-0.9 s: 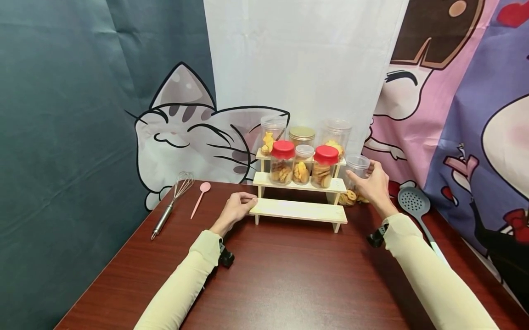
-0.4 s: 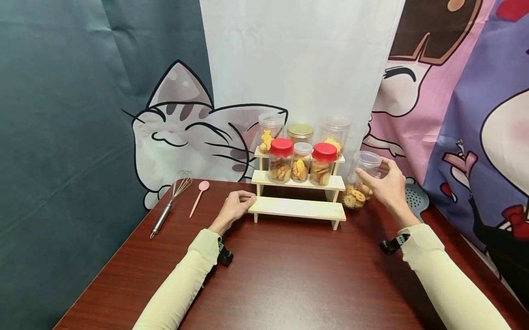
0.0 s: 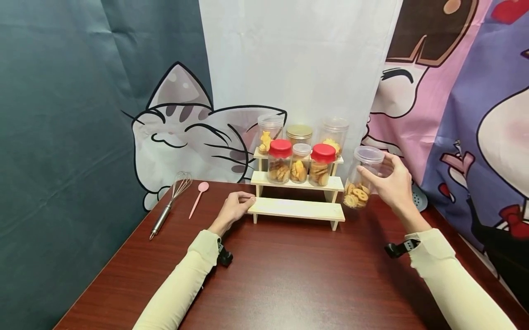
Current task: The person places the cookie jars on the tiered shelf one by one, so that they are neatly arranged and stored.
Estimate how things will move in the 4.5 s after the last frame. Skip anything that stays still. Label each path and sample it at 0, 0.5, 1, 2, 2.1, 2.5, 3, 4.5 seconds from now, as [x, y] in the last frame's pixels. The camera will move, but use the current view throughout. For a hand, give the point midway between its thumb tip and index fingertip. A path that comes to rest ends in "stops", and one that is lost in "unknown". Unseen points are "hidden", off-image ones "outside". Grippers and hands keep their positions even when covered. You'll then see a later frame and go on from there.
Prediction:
tall clear jar of round cookies: [362, 178] [348, 179] [317, 184] [289, 185] stops
right hand: [370, 160] [354, 160] [324, 166] [293, 168] [292, 168] [302, 166] [349, 164] [372, 175]

